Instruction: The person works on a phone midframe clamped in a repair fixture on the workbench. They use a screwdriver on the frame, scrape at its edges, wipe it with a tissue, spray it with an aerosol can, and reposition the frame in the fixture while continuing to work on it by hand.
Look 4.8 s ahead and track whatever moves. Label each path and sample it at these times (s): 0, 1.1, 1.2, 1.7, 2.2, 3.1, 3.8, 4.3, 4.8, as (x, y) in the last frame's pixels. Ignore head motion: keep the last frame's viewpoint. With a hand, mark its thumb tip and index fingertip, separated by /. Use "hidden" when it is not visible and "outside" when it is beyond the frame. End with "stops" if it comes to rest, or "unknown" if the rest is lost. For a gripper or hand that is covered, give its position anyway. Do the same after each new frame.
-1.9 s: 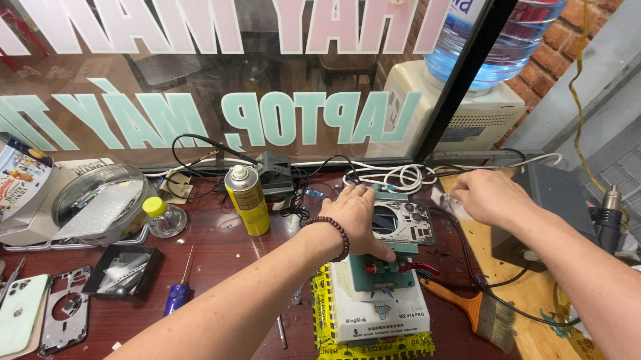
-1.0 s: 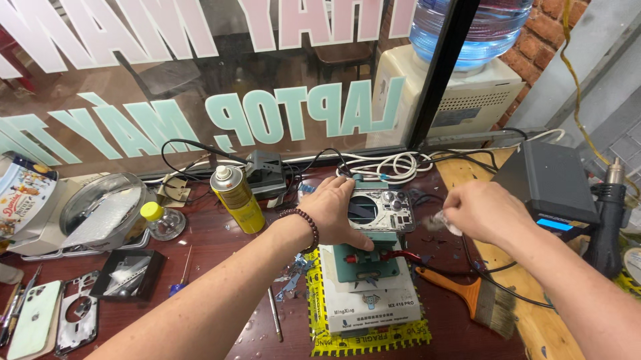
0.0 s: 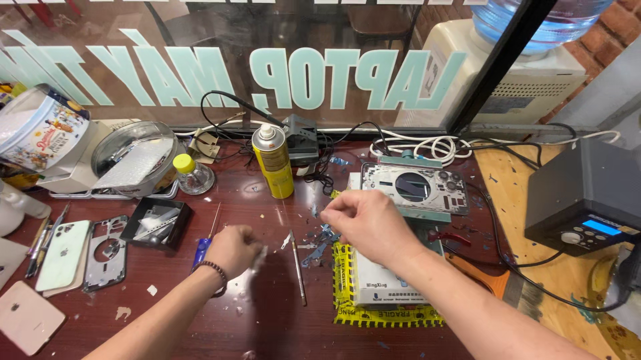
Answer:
crumpled white tissue: (258, 258) hidden hidden (233, 266) stops
silver metal scraper knife: (297, 268) (324, 193) (337, 186) (485, 187) (503, 134) (464, 209) (434, 194) (439, 193) hidden
left hand: (261, 243)/(260, 245) (322, 193)/(325, 201) (332, 185)/(333, 193) (386, 192)/(396, 196) (394, 179)/(374, 150) (403, 154)/(406, 173) (410, 156)/(409, 163) (413, 232)/(395, 157) (414, 237)/(394, 155)
right hand: (328, 218)/(329, 220) (330, 230)/(335, 191) (349, 218)/(343, 188) (434, 187)/(412, 184) (456, 148)/(445, 155) (431, 186)/(422, 171) (421, 213)/(426, 168) (437, 206)/(425, 188) (436, 192)/(419, 181)

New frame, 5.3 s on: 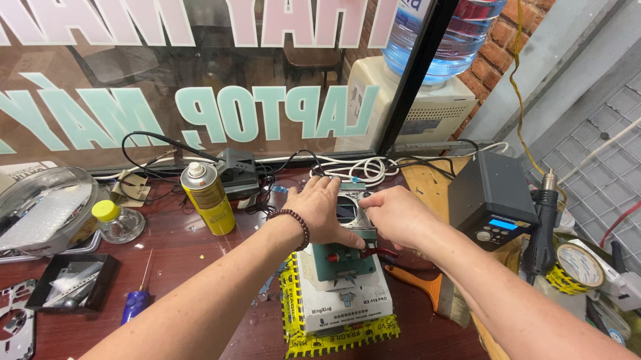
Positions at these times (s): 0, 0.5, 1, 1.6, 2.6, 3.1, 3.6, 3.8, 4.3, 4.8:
silver metal scraper knife: hidden hidden hidden (364, 210) (338, 226) (334, 234) (324, 225) stops
left hand: (359, 253)/(333, 181) (357, 251)/(333, 180) (357, 252)/(334, 181) (357, 250)/(332, 178) (326, 236)/(285, 199) (327, 242)/(274, 206) (328, 245)/(276, 216) (333, 238)/(286, 207) (331, 239)/(287, 212) (330, 240)/(287, 213)
right hand: (375, 210)/(359, 202) (372, 213)/(358, 204) (368, 208)/(353, 199) (372, 212)/(356, 202) (357, 227)/(338, 223) (360, 232)/(340, 229) (341, 226)/(324, 223) (342, 223)/(326, 222) (339, 223)/(321, 219) (328, 226)/(311, 220)

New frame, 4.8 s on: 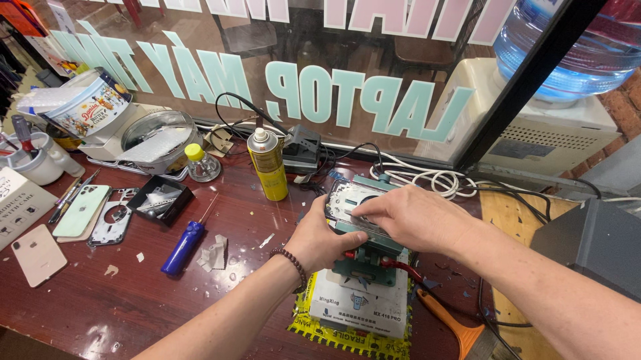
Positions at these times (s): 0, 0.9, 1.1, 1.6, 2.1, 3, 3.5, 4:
silver metal scraper knife: (359, 219) (352, 216) (354, 224) (347, 222) (339, 223) (360, 283) (362, 278) (356, 276)
left hand: (365, 239)/(335, 200) (365, 238)/(338, 198) (366, 238)/(339, 206) (369, 239)/(342, 216) (362, 238)/(344, 216) (353, 214)/(367, 206) (359, 219)/(369, 210) (359, 219)/(370, 212)
right hand: (366, 224)/(352, 213) (361, 216)/(342, 209) (356, 225)/(344, 218) (354, 219)/(335, 213) (347, 221)/(333, 211) (354, 229)/(355, 218) (359, 232)/(359, 225) (358, 223)/(360, 215)

